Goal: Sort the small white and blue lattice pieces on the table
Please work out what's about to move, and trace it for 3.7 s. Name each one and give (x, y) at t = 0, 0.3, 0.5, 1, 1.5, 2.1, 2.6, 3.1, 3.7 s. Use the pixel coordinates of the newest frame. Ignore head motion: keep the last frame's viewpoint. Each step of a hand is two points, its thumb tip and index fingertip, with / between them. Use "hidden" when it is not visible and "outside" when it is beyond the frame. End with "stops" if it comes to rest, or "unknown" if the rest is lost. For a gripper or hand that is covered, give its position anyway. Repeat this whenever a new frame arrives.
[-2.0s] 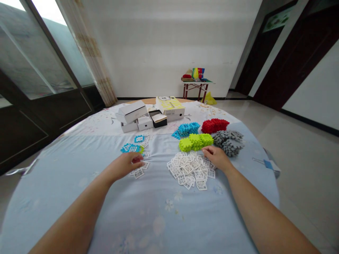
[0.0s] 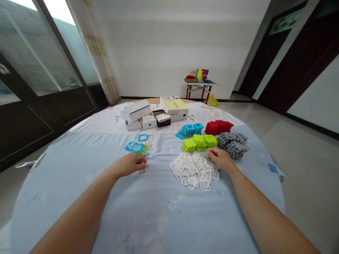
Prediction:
white lattice piece: (142, 171) (142, 171) (145, 163) (152, 157) (150, 152) (155, 155) hidden hidden hidden
left hand: (148, 165)/(146, 166) (139, 174)/(140, 166) (145, 166)/(146, 162) (153, 158)/(153, 155) (153, 151)/(153, 156) (159, 158)/(160, 155) (147, 164)/(146, 162) (146, 164)/(148, 161) (158, 159)/(156, 161)

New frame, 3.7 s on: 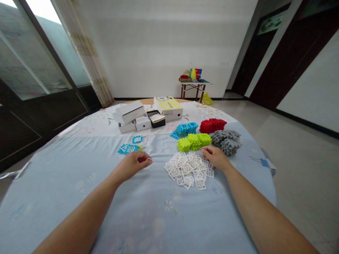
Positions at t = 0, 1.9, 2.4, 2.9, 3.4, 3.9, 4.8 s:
blue triangular piece: hidden hidden hidden (147, 168) (167, 181) (167, 181) (153, 166)
left hand: (152, 161)/(151, 163) (144, 156)/(145, 156) (145, 158)/(145, 154) (159, 151)/(157, 152) (183, 152)/(179, 153) (171, 153)/(170, 153) (148, 170)/(150, 159)
right hand: (203, 151)/(200, 152) (204, 147)/(212, 155) (203, 148)/(212, 155) (201, 150)/(209, 157) stops

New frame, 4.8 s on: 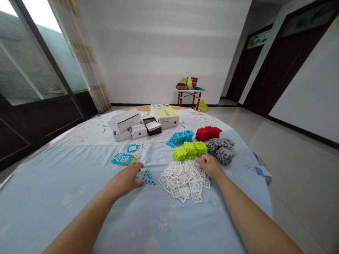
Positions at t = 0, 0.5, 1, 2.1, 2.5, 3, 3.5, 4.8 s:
blue triangular piece: (148, 177) (150, 173) (158, 155) hidden hidden hidden hidden hidden
blue square piece: (125, 159) (125, 159) (125, 159) (125, 159) (125, 159) (128, 159) (133, 163) hidden
white lattice piece: (124, 159) (124, 159) hidden hidden hidden (128, 159) (136, 169) hidden
left hand: (143, 182)/(145, 169) (145, 178)/(146, 177) (153, 157)/(155, 157) (138, 149)/(138, 147) (126, 157)/(126, 155) (133, 163)/(130, 155) (140, 169)/(138, 161) unknown

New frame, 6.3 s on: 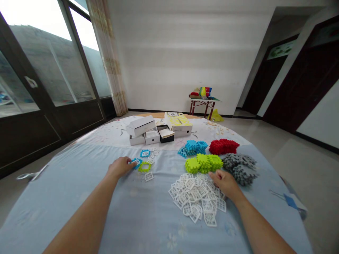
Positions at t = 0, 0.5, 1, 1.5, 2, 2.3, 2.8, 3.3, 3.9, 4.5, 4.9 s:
blue square piece: (136, 163) (139, 166) (140, 162) (146, 166) (147, 157) (160, 155) (201, 140) hidden hidden hidden hidden
white lattice piece: (149, 176) (149, 176) (149, 176) (149, 176) (149, 176) (149, 176) (149, 176) (149, 176) (150, 171) (157, 172) hidden
left hand: (136, 163)/(131, 163) (142, 160)/(136, 156) (139, 168)/(139, 157) (146, 170)/(142, 165) (149, 165)/(146, 154) (161, 161)/(159, 148) (202, 146)/(201, 135) (179, 139)/(176, 136) (153, 172)/(149, 170) (161, 171)/(155, 174) (172, 167)/(172, 164)

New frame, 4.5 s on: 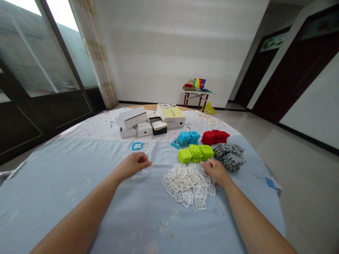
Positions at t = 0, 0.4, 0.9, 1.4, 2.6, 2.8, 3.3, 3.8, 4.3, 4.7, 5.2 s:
left hand: (153, 163)/(147, 166) (164, 158)/(164, 156) (139, 159)/(138, 155) (138, 159)/(134, 160) (143, 154)/(145, 149) (143, 157)/(145, 154) (141, 154)/(142, 152) (169, 165)/(171, 161) (143, 162)/(143, 153) (140, 169)/(141, 163) (143, 160)/(142, 164)
right hand: (202, 163)/(210, 171) (202, 163)/(210, 171) (202, 163)/(206, 166) (203, 162)/(203, 163) (202, 163)/(203, 166) stops

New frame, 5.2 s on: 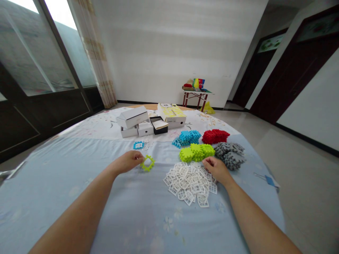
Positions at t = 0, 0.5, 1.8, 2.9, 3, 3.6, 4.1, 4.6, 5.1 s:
blue square piece: (139, 145) (139, 145) (139, 145) (142, 152) (144, 154) (133, 156) (140, 152) (184, 130) hidden
lime green square frame: (147, 163) (148, 163) (208, 144) hidden hidden hidden hidden hidden hidden
left hand: (145, 159)/(143, 163) (151, 168)/(145, 162) (206, 147)/(202, 136) (144, 156)/(144, 147) (144, 156)/(145, 149) (136, 156)/(129, 151) (141, 156)/(137, 148) (185, 135)/(183, 129) (165, 131)/(161, 128)
right hand: (203, 162)/(203, 165) (203, 161)/(203, 164) (217, 152)/(215, 155) (206, 158)/(205, 161) stops

